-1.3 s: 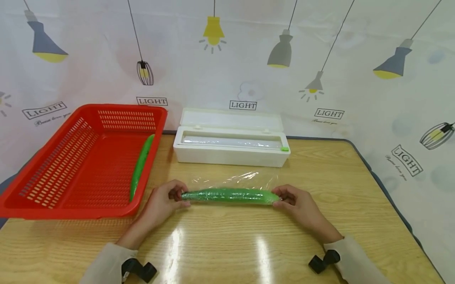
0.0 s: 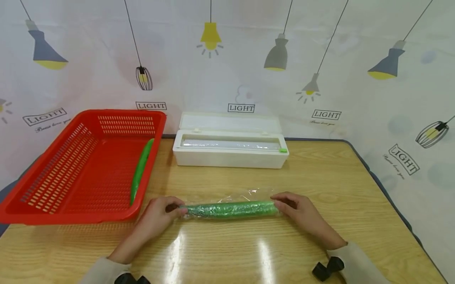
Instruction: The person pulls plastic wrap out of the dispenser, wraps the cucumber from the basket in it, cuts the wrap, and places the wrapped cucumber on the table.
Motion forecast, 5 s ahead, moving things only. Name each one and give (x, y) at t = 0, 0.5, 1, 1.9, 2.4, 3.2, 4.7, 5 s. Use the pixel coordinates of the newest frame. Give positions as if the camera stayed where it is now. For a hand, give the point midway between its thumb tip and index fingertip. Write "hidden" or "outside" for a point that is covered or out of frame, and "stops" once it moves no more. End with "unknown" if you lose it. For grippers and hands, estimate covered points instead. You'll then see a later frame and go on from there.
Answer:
green cucumber in plastic wrap: (232, 209) (234, 208) (232, 209) (233, 207) (231, 203) (230, 196) stops
left hand: (190, 205) (191, 201) (194, 205) (193, 205) (199, 203) (194, 193) (188, 190) (191, 188)
right hand: (273, 198) (271, 203) (271, 204) (270, 203) (270, 199) (266, 196) (269, 181) (271, 183)

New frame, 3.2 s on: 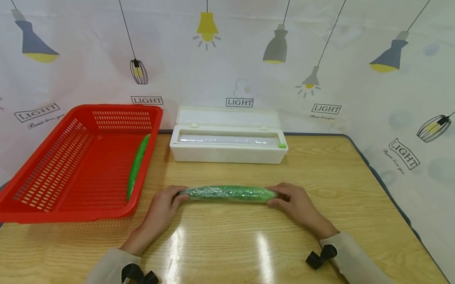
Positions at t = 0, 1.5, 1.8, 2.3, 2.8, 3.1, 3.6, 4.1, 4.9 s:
left hand: (192, 189) (186, 187) (189, 185) (198, 191) (184, 183) (182, 183) (195, 187) (198, 196) (199, 190)
right hand: (265, 192) (268, 177) (270, 179) (273, 178) (271, 178) (272, 177) (277, 176) (281, 176) (278, 177)

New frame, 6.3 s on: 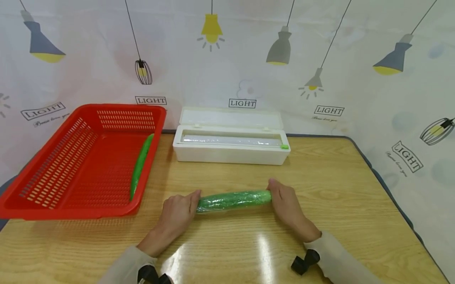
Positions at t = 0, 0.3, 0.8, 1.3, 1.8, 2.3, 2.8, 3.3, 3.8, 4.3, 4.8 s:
green cucumber in plastic wrap: (233, 200) (234, 197) (235, 191) (233, 187) (241, 181) (290, 177) (323, 179) (331, 175) stops
left hand: (199, 198) (207, 192) (208, 189) (194, 182) (206, 188) (257, 183) (282, 172) (292, 169) (287, 168) (285, 165) (282, 166)
right hand: (269, 184) (272, 183) (278, 179) (276, 179) (286, 171) (327, 170) (356, 179) (369, 177) stops

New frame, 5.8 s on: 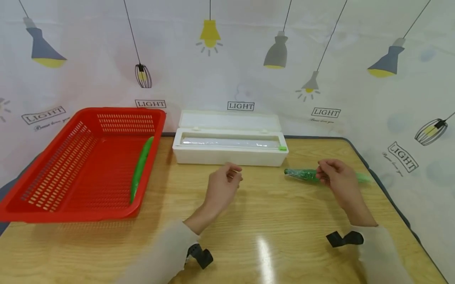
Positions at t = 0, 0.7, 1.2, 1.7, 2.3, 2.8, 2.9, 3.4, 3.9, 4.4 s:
left hand: (241, 169) (194, 137) (199, 138) (201, 139) (242, 141) (234, 140) (228, 140) (214, 140) (215, 141) (210, 130)
right hand: (315, 161) (283, 145) (274, 144) (271, 143) (271, 136) (271, 134) (271, 135) (271, 133) stops

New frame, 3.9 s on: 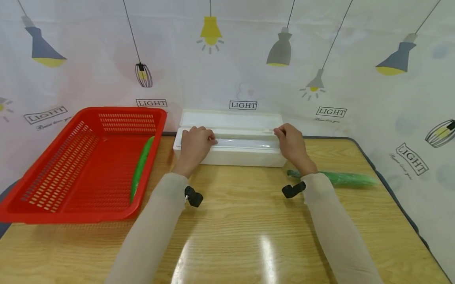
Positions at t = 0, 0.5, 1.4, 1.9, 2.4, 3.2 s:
clear plastic wrap sheet: (238, 141) (239, 138) (242, 127) (242, 124) (243, 118) hidden
left hand: (217, 141) (211, 130) (210, 105) (207, 104) (207, 93) unknown
right hand: (274, 132) (276, 131) (288, 113) (293, 102) (299, 91) unknown

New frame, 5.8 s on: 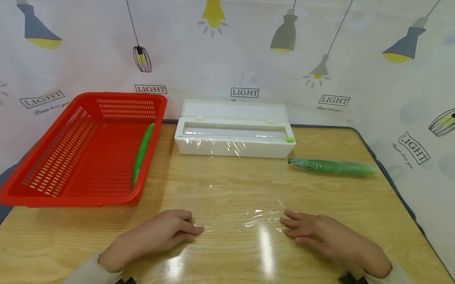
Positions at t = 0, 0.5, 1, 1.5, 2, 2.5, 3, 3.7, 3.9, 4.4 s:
green cucumber: (141, 155) (141, 155) (141, 155) (141, 155) (141, 155) (141, 155) (141, 155) (123, 157) (121, 155) (120, 149)
left hand: (202, 230) (196, 235) (195, 236) (192, 240) (149, 144) (135, 115) (143, 126) (131, 133) (134, 141) (134, 148)

